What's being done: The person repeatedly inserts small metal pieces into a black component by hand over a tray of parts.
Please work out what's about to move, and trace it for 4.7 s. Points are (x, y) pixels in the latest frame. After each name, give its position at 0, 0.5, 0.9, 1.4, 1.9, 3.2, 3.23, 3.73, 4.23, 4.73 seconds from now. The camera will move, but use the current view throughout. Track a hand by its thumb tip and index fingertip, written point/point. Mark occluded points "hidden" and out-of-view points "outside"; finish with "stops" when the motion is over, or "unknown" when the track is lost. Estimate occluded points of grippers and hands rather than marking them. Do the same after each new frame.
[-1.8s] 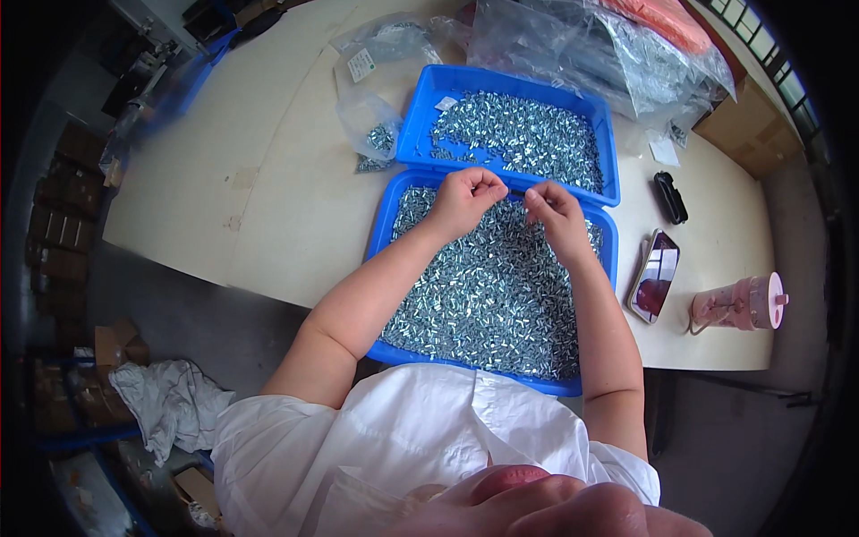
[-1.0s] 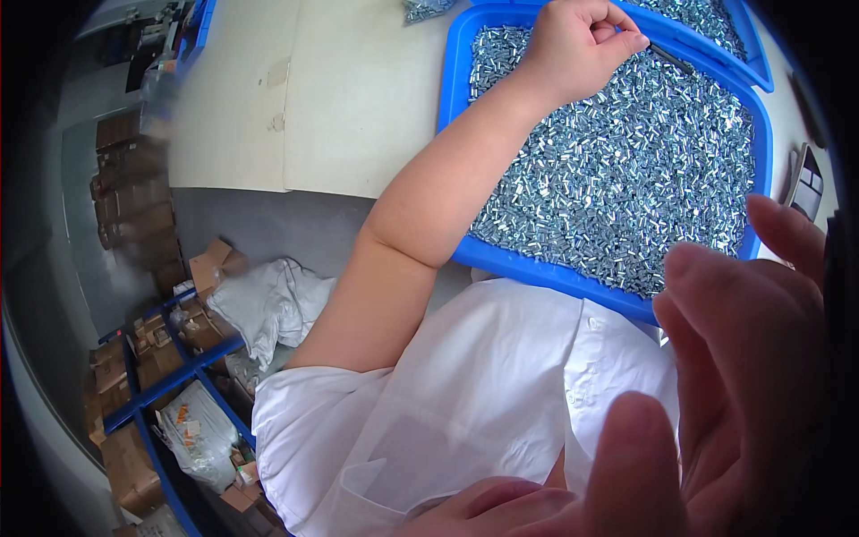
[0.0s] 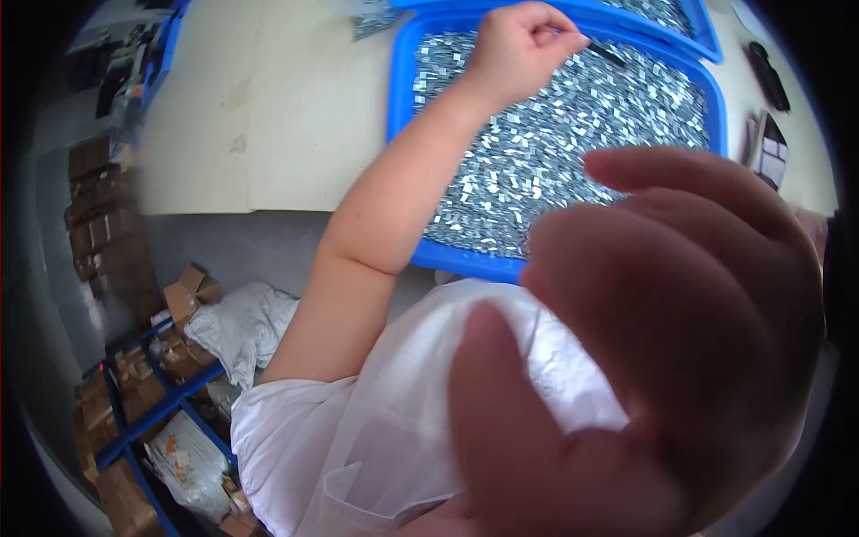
right hand: (550, 258)/(541, 222) (619, 292)/(637, 261) (617, 294)/(636, 273) (581, 291)/(585, 278) (543, 294)/(502, 299) (650, 320)/(674, 314) (651, 322)/(675, 317) (642, 324)/(668, 336) (650, 318)/(682, 339) (651, 313)/(687, 343)

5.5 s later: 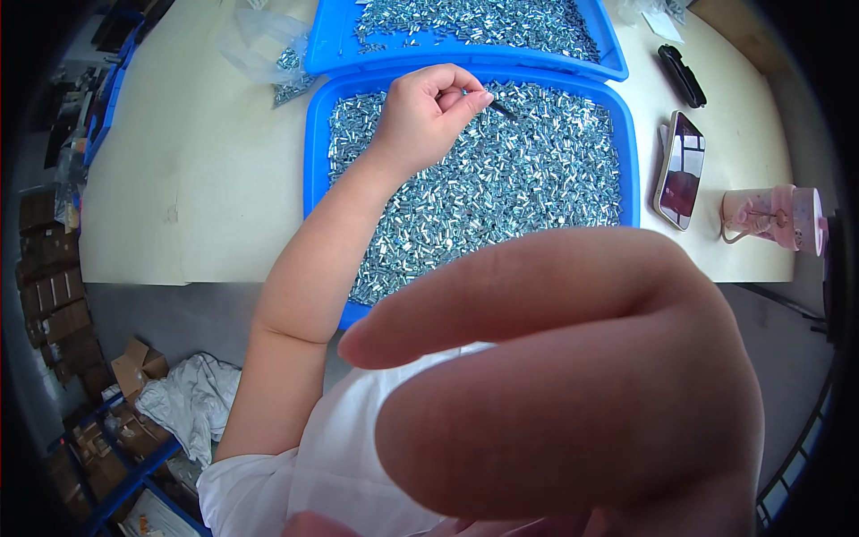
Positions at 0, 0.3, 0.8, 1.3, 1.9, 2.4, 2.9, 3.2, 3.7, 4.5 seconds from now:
thin black rod component: (502, 109) (505, 107) (506, 109) (509, 114) (501, 104) (506, 72) (503, 78) (503, 79) (500, 87) (510, 88)
left hand: (488, 97)/(477, 99) (485, 96)/(476, 95) (486, 99)/(477, 98) (489, 103)/(479, 103) (489, 95)/(481, 94) (462, 50)/(458, 53) (482, 74)/(479, 75) (487, 81)/(481, 81) (489, 92)/(482, 91) (480, 85)/(472, 87)
right hand: (591, 321)/(628, 350) (613, 315)/(659, 348) (639, 310)/(697, 360) (661, 310)/(736, 394) unknown

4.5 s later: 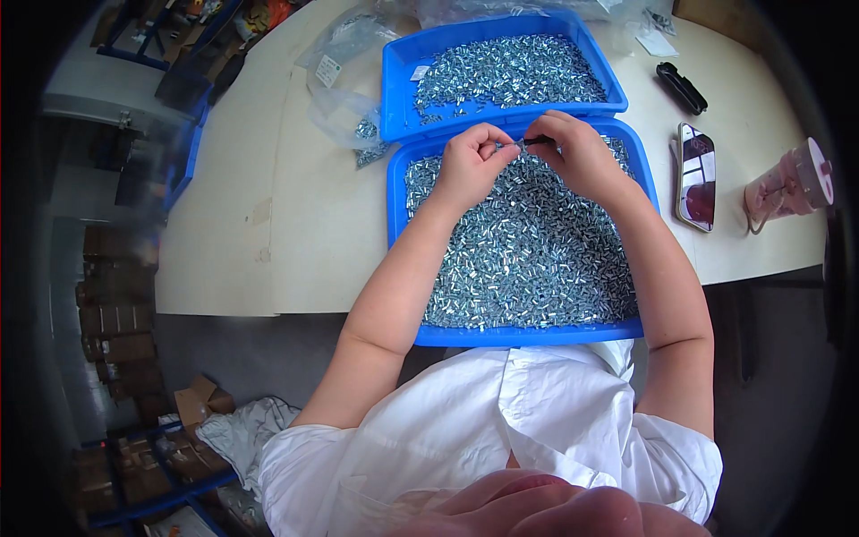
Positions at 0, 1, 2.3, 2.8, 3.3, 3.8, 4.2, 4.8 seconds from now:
thin black rod component: (536, 141) (535, 146) (525, 138) (525, 139) (522, 139) (536, 116) (528, 127) (526, 137)
left hand: (513, 143)/(508, 145) (516, 147)/(515, 157) (510, 148)/(506, 147) (513, 153)/(502, 150) (514, 153)/(498, 149) (495, 140)/(507, 135) (484, 134)/(493, 126) (499, 138)/(505, 134)
right hand: (540, 147)/(537, 138) (539, 152)/(538, 142) (535, 125)/(550, 134) (531, 123)/(548, 145) (530, 125)/(543, 144) (544, 116)/(546, 116) (535, 127)/(540, 125) (532, 140)/(541, 136)

